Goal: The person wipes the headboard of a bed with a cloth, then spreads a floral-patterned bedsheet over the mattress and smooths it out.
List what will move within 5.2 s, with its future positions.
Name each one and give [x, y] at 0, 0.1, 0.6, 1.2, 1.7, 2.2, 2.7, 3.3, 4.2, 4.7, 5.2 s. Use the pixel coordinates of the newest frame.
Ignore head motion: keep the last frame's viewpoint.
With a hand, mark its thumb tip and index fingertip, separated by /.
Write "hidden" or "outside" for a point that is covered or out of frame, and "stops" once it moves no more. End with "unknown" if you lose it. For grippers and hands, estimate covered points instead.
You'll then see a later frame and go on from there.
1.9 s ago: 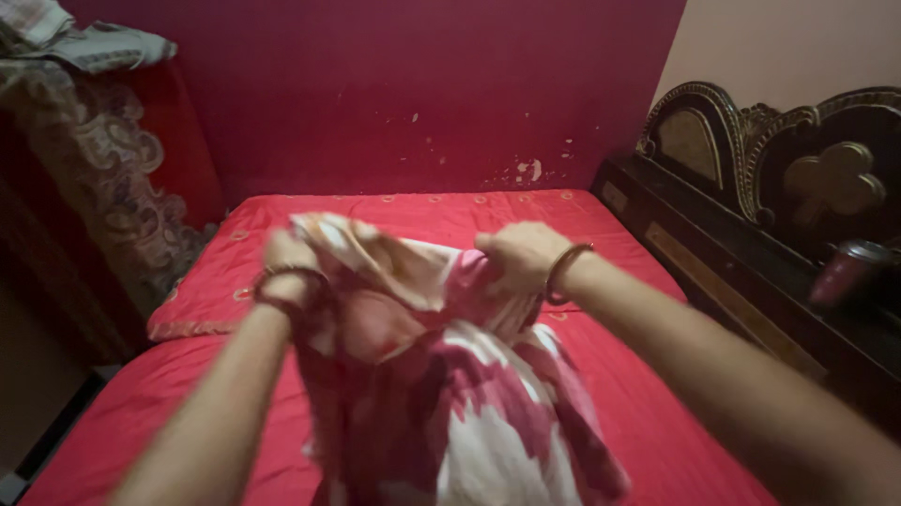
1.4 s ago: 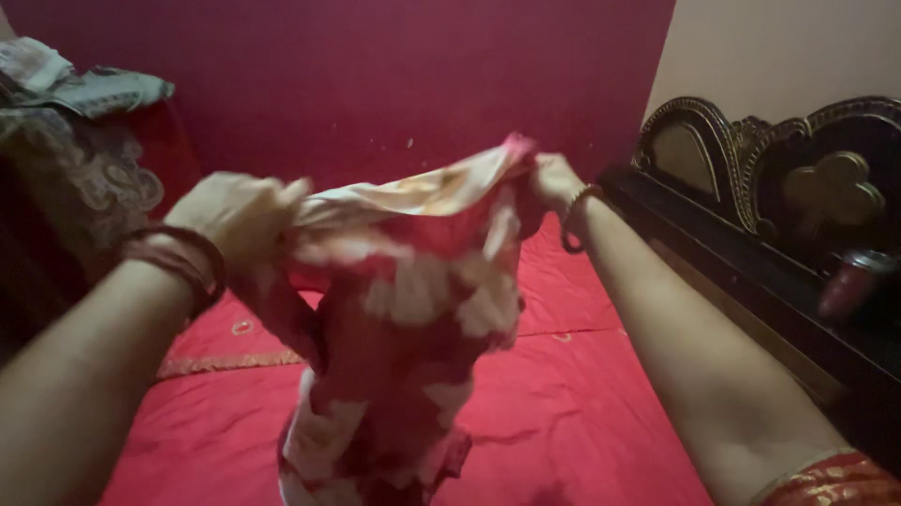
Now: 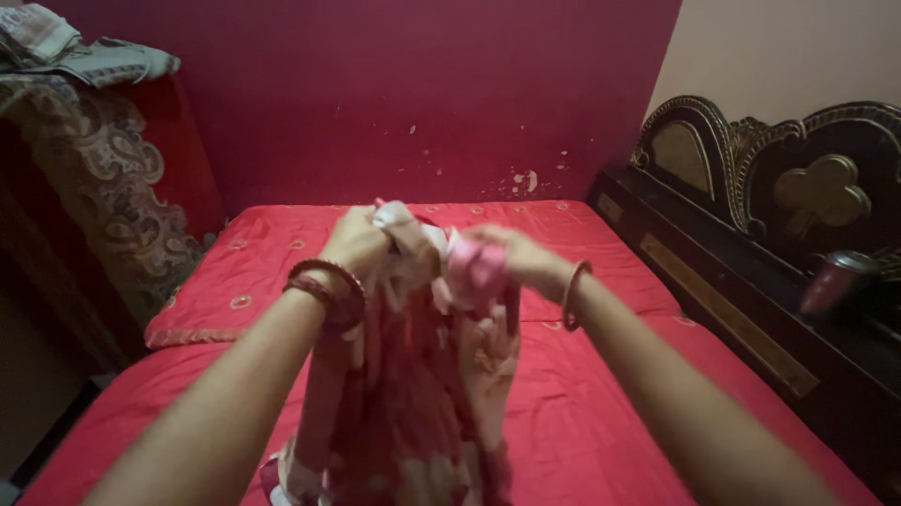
red floral bedsheet: [408, 365] [393, 367] [351, 354] [360, 289] [402, 345] [373, 306] [260, 316] [236, 297] [391, 365] [317, 302] [310, 307]
left hand: [394, 222]/[401, 227] [396, 201]/[405, 211] [277, 157]/[296, 166] [202, 76]/[221, 94] [315, 270]/[328, 265] [234, 52]/[262, 89] [120, 81]/[158, 104] outside [390, 200]/[390, 220] [278, 127]/[292, 147] [108, 100]/[124, 113]
right hand: [475, 259]/[464, 247] [464, 309]/[451, 277] [419, 288]/[421, 303] [478, 201]/[445, 164] [530, 143]/[518, 143] [471, 292]/[461, 289] [361, 452]/[349, 425] [475, 79]/[460, 81] [392, 194]/[388, 191] [412, 380]/[408, 375] [475, 133]/[463, 139]

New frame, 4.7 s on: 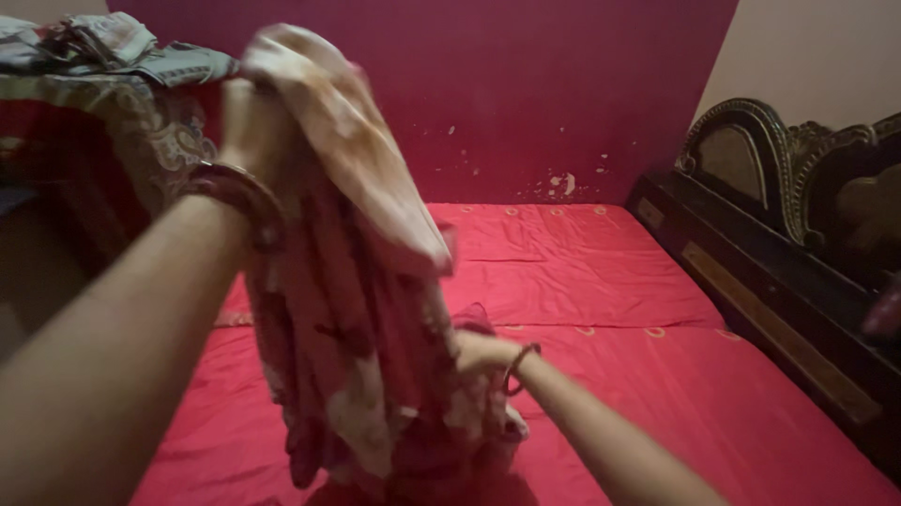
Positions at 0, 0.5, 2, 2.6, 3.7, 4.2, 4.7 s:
red floral bedsheet: [366, 295] [361, 300] [430, 364] [482, 294] [430, 364] [450, 399] [485, 404]
left hand: [347, 126]/[357, 146] [196, 97]/[207, 109] [376, 187]/[394, 194] [252, 106]/[284, 111] [378, 230]/[389, 217] [377, 318]/[385, 313] [443, 418]/[443, 416]
right hand: [448, 377]/[444, 372] [527, 136]/[514, 142] [498, 336]/[506, 328] [713, 42]/[717, 39] [452, 285]/[438, 263] [524, 324]/[512, 307] [556, 442]/[541, 427]

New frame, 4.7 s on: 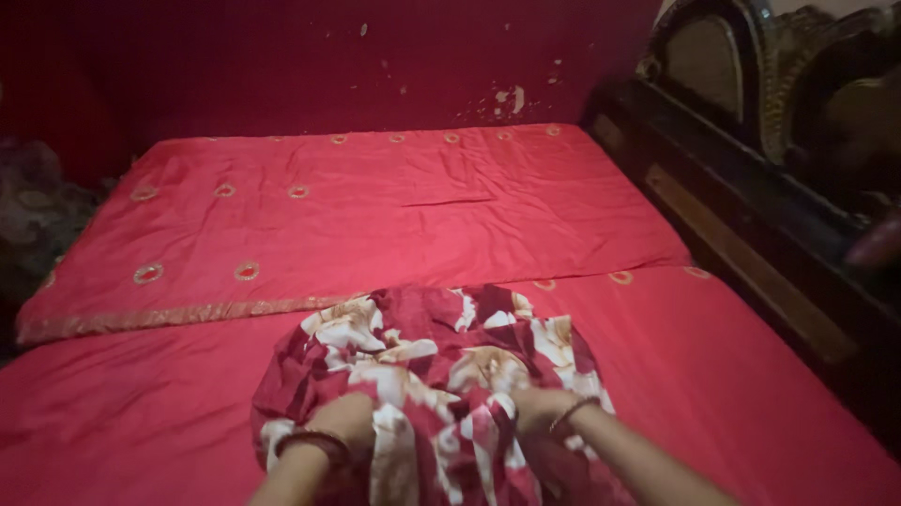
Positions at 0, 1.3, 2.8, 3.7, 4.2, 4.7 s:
red floral bedsheet: [429, 394] [452, 423] [430, 210] [484, 326] [441, 343] [381, 324]
left hand: [371, 421]/[373, 413] [446, 422]/[438, 419] [167, 216]/[181, 201] [236, 407]/[250, 370] [148, 405]/[142, 398] outside
right hand: [525, 441]/[505, 417] [496, 430]/[481, 415] [649, 195]/[632, 180] [356, 400]/[365, 378] [319, 396]/[310, 378] [346, 402]/[334, 381]

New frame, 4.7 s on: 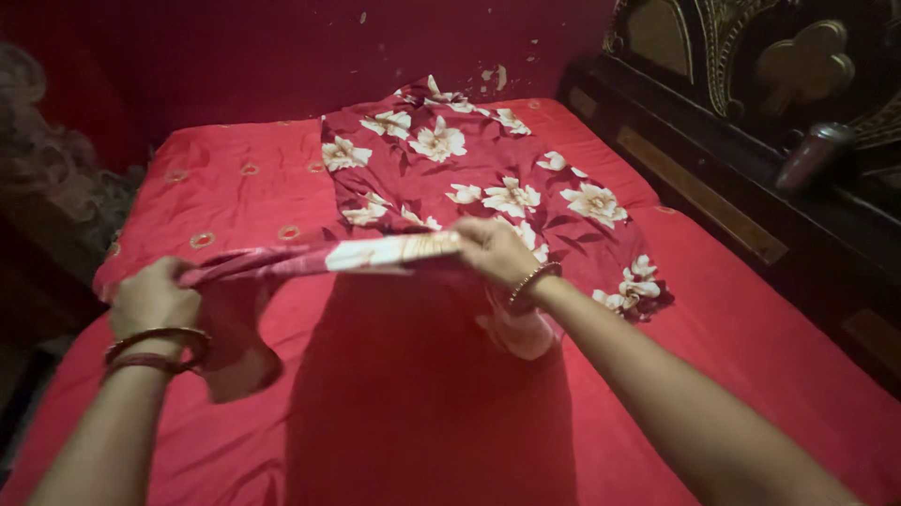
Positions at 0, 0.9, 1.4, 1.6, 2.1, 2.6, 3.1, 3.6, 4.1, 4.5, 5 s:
red floral bedsheet: [465, 211] [431, 262] [418, 285] [405, 291] [395, 308] [383, 325] [380, 319] [375, 313] [362, 342] [440, 391] [483, 358]
left hand: [181, 286]/[187, 265] [81, 483]/[56, 479] outside outside outside outside outside outside outside outside outside
right hand: [459, 244]/[447, 238] [465, 404]/[464, 390] [505, 454]/[509, 435] [485, 463]/[486, 440] outside outside outside outside outside outside outside

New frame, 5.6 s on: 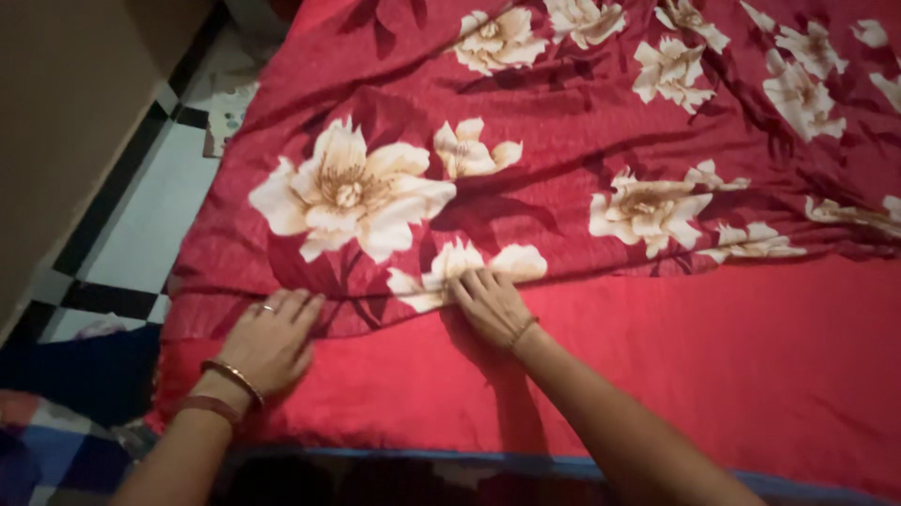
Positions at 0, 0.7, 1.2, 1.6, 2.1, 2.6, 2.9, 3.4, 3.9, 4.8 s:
red floral bedsheet: [549, 155] [522, 161] [510, 177] [510, 174] [509, 198] [437, 232] [405, 246] [449, 235] [448, 241] [436, 258]
left hand: [306, 345]/[319, 291] [238, 309]/[240, 300] [232, 380]/[212, 358] [168, 404]/[187, 371] [249, 394]/[244, 379] [290, 388]/[282, 365] [321, 400]/[310, 343] [368, 375]/[364, 340] [540, 368]/[533, 357] [550, 361]/[543, 356]
right hand: [465, 300]/[456, 278] [451, 322]/[452, 315] [403, 383]/[415, 370] [374, 415]/[382, 400] [425, 422]/[402, 406] [515, 370]/[507, 338] [506, 345]/[501, 338] [569, 398]/[557, 377] [600, 340]/[596, 322] [629, 266]/[620, 266]

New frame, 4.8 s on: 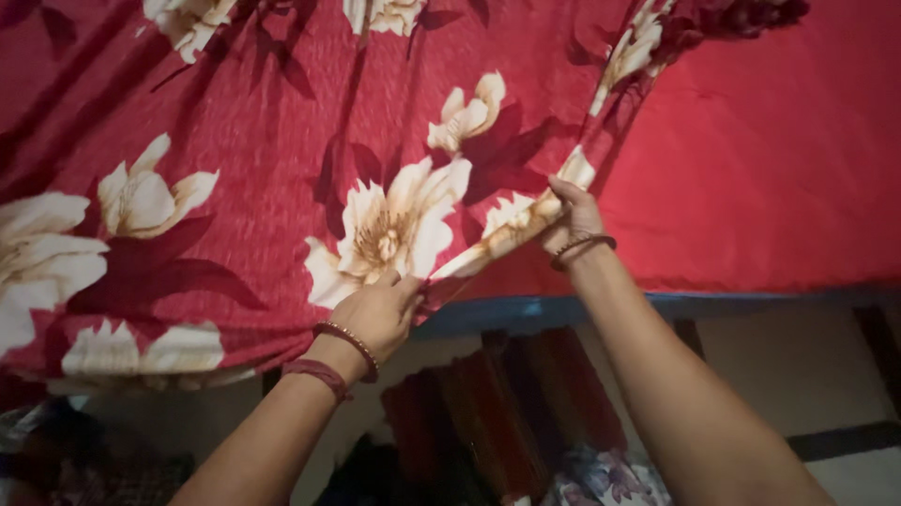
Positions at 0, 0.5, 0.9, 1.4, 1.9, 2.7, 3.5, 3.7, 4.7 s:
red floral bedsheet: [303, 169] [335, 164] [341, 157] [362, 135] [372, 118] [420, 110] [482, 103] [487, 119] [508, 138]
left hand: [417, 297]/[415, 292] [401, 320]/[400, 308] [412, 347]/[403, 326] [478, 292]/[471, 287] [394, 323]/[387, 316] [568, 283]/[554, 236] [483, 275]/[482, 272] [465, 272]/[475, 268] [672, 254]/[671, 250]
right hand: [555, 181]/[549, 182] [589, 239]/[575, 251] [572, 302]/[563, 307] [497, 278]/[485, 272] [597, 152]/[591, 135] [598, 221]/[593, 214] [705, 161]/[689, 145] [786, 187]/[753, 184] [746, 237]/[733, 233]

